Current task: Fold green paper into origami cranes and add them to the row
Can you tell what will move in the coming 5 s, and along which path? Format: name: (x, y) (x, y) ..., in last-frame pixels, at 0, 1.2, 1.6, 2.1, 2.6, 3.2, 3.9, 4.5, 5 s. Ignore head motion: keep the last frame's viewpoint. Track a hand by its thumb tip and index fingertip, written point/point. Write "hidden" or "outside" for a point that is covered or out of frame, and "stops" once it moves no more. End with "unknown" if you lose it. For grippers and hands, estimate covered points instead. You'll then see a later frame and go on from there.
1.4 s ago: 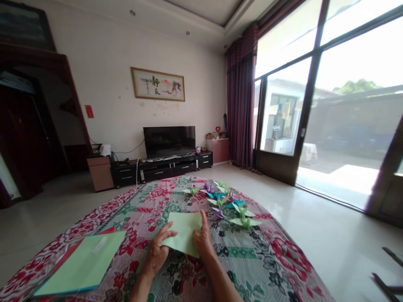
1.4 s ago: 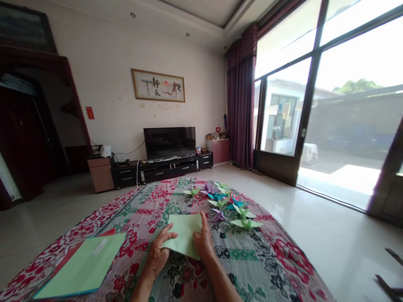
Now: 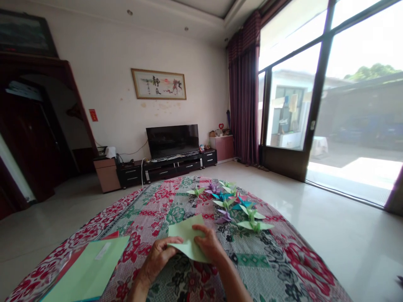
light green square paper sheet: (188, 237) (182, 224) (180, 224) (182, 224) (182, 222) (180, 224) (181, 228) (187, 264) (193, 239)
left hand: (177, 248)/(183, 244) (172, 241)/(176, 234) (167, 237)/(172, 232) (169, 232)/(172, 229) (169, 230)/(169, 235) (163, 238)/(164, 232) (159, 234)/(157, 232) (168, 243)/(173, 236) (173, 242)/(183, 226)
right hand: (195, 239)/(192, 228) (202, 221)/(198, 213) (196, 234)/(194, 212) (194, 229)/(192, 235) (195, 222)/(190, 225) (194, 225)/(194, 219) (202, 218)/(203, 207) (195, 241)/(190, 237) (205, 234)/(202, 227)

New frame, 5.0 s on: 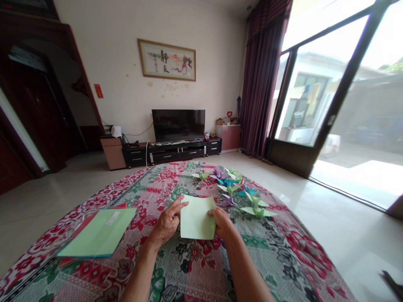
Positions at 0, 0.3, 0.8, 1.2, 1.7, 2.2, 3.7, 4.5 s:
light green square paper sheet: (197, 217) (195, 219) (185, 214) (188, 213) (188, 214) (189, 218) (189, 207) (189, 206)
left hand: (179, 217)/(189, 204) (178, 226)/(188, 224) (178, 223)/(184, 223) (181, 215)/(182, 207) (177, 217)/(179, 208) (176, 219)/(178, 206) (177, 203)/(177, 203) (172, 201)/(172, 205)
right hand: (209, 214)/(206, 208) (205, 212)/(202, 204) (192, 215)/(187, 218) (196, 218)/(198, 223) (200, 213)/(201, 219) (199, 215)/(202, 206) (197, 206)/(197, 199) (198, 204)/(197, 201)

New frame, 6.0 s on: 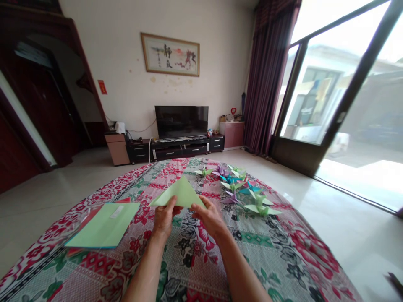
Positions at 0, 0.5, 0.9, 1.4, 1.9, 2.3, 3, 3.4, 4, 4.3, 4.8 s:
light green square paper sheet: (181, 194) (189, 194) (191, 199) (185, 205) (185, 205) (185, 205) (184, 205) (184, 205) (185, 209) (187, 213) (189, 214)
left hand: (177, 197)/(179, 201) (183, 199)/(182, 196) (176, 202)/(174, 195) (177, 197)/(174, 205) (176, 197)/(172, 206) (176, 197)/(173, 205) (174, 197)/(172, 207) (174, 197)/(176, 203) (176, 200)/(176, 208) (179, 204)/(178, 211) (180, 206)/(178, 208)
right hand: (194, 205)/(194, 197) (196, 200)/(196, 195) (198, 201)/(197, 200) (193, 204)/(192, 203) (200, 199)/(198, 199) (204, 197)/(203, 200) (208, 197)/(207, 200) (208, 199)/(206, 203) (211, 205)/(208, 209) (211, 209)/(209, 214) (211, 211)/(209, 215)

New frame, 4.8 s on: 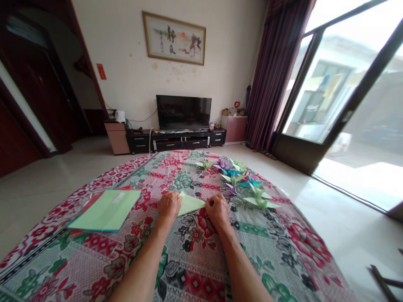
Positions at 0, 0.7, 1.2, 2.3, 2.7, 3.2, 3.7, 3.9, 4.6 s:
light green square paper sheet: (189, 204) (189, 204) (187, 203) (185, 202) (182, 203) (178, 205) (178, 207) (177, 207) (181, 204)
left hand: (180, 196)/(178, 198) (181, 196)/(180, 201) (194, 203)/(182, 200) (192, 203)/(182, 201) (186, 208)/(178, 202) (172, 214)/(166, 201) (161, 220)/(159, 202) (156, 222)/(159, 203) (175, 213)/(175, 205)
right hand: (210, 202)/(208, 206) (209, 202)/(205, 203) (203, 203)/(204, 203) (201, 206)/(193, 203) (194, 205)/(192, 204) (188, 206)/(191, 203) (187, 207)/(191, 203) (187, 207)/(190, 203) (185, 210)/(192, 202)

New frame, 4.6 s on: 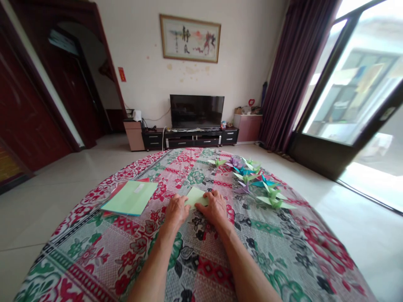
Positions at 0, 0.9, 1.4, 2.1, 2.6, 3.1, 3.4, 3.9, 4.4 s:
light green square paper sheet: (195, 198) (196, 194) (195, 183) (192, 182) (194, 188) (198, 195) stops
left hand: (189, 205)/(188, 198) (180, 205)/(185, 191) (188, 187)/(188, 187) (183, 183)/(190, 181) (182, 191)/(181, 192) (188, 195)/(193, 186) (191, 206)/(200, 200) (194, 199)/(199, 199) (187, 199)/(185, 187)
right hand: (198, 204)/(204, 197) (212, 197)/(210, 196) (207, 192)/(206, 187) (200, 199)/(197, 193) (209, 195)/(202, 193) (207, 205)/(201, 201) (208, 206)/(202, 195) (207, 203)/(203, 204) (205, 197)/(204, 191)

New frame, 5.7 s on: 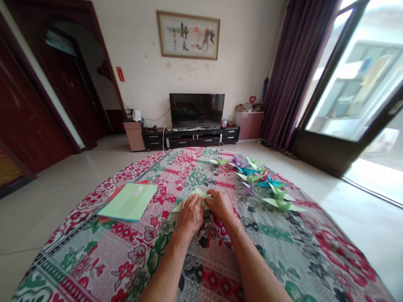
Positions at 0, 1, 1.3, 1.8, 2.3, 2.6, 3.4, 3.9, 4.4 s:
light green square paper sheet: (196, 198) (196, 198) (196, 197) (197, 197) (193, 194) (190, 192) (192, 194) (191, 196) (195, 200)
left hand: (202, 205)/(204, 199) (203, 205)/(203, 197) (203, 205)/(203, 197) (192, 194)/(189, 182) (185, 183)/(186, 187) (180, 181)/(181, 183) (181, 182)/(181, 182) (183, 182)/(183, 183) (193, 186)/(196, 186)
right hand: (208, 198)/(207, 193) (208, 199)/(210, 196) (208, 199)/(209, 195) (208, 196)/(204, 198) (205, 189)/(205, 186) (209, 185)/(208, 186) (217, 181)/(213, 187) (206, 188)/(201, 191) (200, 190)/(196, 182)

